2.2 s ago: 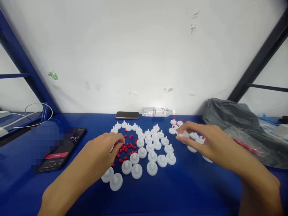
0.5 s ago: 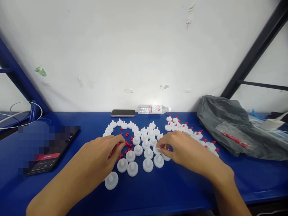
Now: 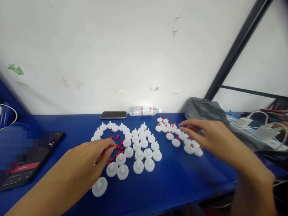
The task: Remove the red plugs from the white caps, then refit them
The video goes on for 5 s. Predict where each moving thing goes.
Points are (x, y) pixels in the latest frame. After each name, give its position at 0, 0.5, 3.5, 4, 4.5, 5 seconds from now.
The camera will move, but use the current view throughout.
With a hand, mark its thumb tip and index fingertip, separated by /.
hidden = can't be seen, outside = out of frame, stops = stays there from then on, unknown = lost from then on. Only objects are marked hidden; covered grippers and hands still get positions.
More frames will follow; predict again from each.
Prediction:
white plastic cap: (188, 142) (185, 140) (164, 165) stops
white plastic cap: hidden hidden (163, 190) (178, 187) (178, 167) (158, 175)
right hand: (182, 129)/(179, 127) (188, 140)/(188, 140) unknown

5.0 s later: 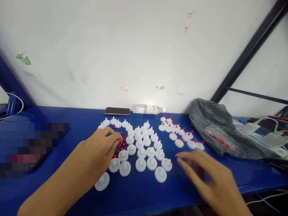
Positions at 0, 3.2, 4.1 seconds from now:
left hand: (110, 144)/(118, 145) (136, 150)/(119, 103) (125, 137)/(116, 112)
right hand: (183, 162)/(179, 155) (142, 198)/(137, 196) (196, 143)/(199, 143)

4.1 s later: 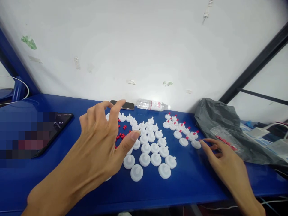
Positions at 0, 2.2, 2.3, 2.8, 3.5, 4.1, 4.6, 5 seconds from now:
white plastic cap: hidden (164, 174) (162, 175) (152, 173) stops
white plastic cap: (184, 142) (184, 142) (184, 142) (184, 142) (178, 143) (180, 140) (181, 175) (215, 143)
small red plug: (187, 137) (187, 137) (187, 137) (187, 137) (182, 139) (185, 139) hidden hidden
left hand: (134, 130)/(124, 104) (117, 131)/(117, 136) (116, 129)/(115, 136) (118, 128)/(114, 138) (118, 127)/(114, 137) (125, 136)/(126, 142) (176, 172)/(167, 172) (130, 139)/(117, 170)
right hand: (202, 142)/(204, 143) (169, 182)/(165, 179) (168, 178)/(162, 176) (170, 165)/(164, 158) (178, 145)/(184, 140) (182, 145)/(182, 136) unknown

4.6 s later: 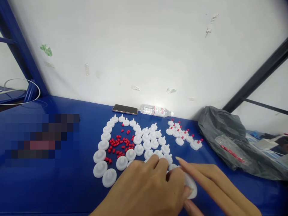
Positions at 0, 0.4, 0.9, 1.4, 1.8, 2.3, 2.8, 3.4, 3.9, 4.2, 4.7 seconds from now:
white plastic cap: (188, 185) (222, 153) (186, 152) (148, 122) (147, 124) (147, 124) (147, 124) (147, 124) (147, 124) (147, 124) hidden
white plastic cap: (180, 141) (180, 141) (180, 141) (180, 141) (180, 141) (179, 140) (166, 137) (151, 143) (190, 105) (159, 119) (142, 123)
small red plug: (183, 137) (183, 137) (183, 137) (183, 137) (183, 137) (183, 138) (164, 137) hidden hidden hidden hidden
left hand: (182, 181)/(173, 181) (139, 145)/(124, 176) (118, 141)/(123, 142) (123, 131)/(124, 138) (122, 132)/(124, 139) (124, 132)/(126, 136) (142, 140)/(141, 140) (142, 142)/(143, 155) (115, 116)/(101, 143) (116, 135)/(121, 141) (121, 135)/(123, 140)

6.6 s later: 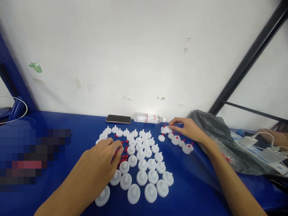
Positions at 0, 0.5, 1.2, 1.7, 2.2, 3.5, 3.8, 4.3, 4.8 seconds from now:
white plastic cap: (169, 129) (160, 126) (143, 157) (160, 128) (159, 131) hidden hidden hidden hidden
left hand: (117, 148)/(120, 152) (120, 148)/(121, 154) (136, 155)/(132, 167) (124, 142)/(109, 162) (114, 147)/(117, 147) (123, 142)/(120, 149) (123, 143)/(120, 150) stops
right hand: (170, 127)/(171, 128) (160, 126)/(159, 125) (137, 167)/(136, 151) (160, 130)/(160, 126) (156, 131)/(157, 130) (139, 173)/(139, 174) (138, 174)/(139, 172) (139, 170)/(142, 170) (163, 127)/(160, 123)

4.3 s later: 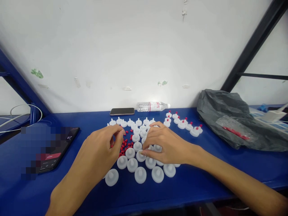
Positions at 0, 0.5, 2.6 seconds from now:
white plastic cap: hidden (166, 108) (176, 102)
right hand: (142, 154)/(145, 154) (163, 111)/(161, 108) (171, 105)/(173, 98)

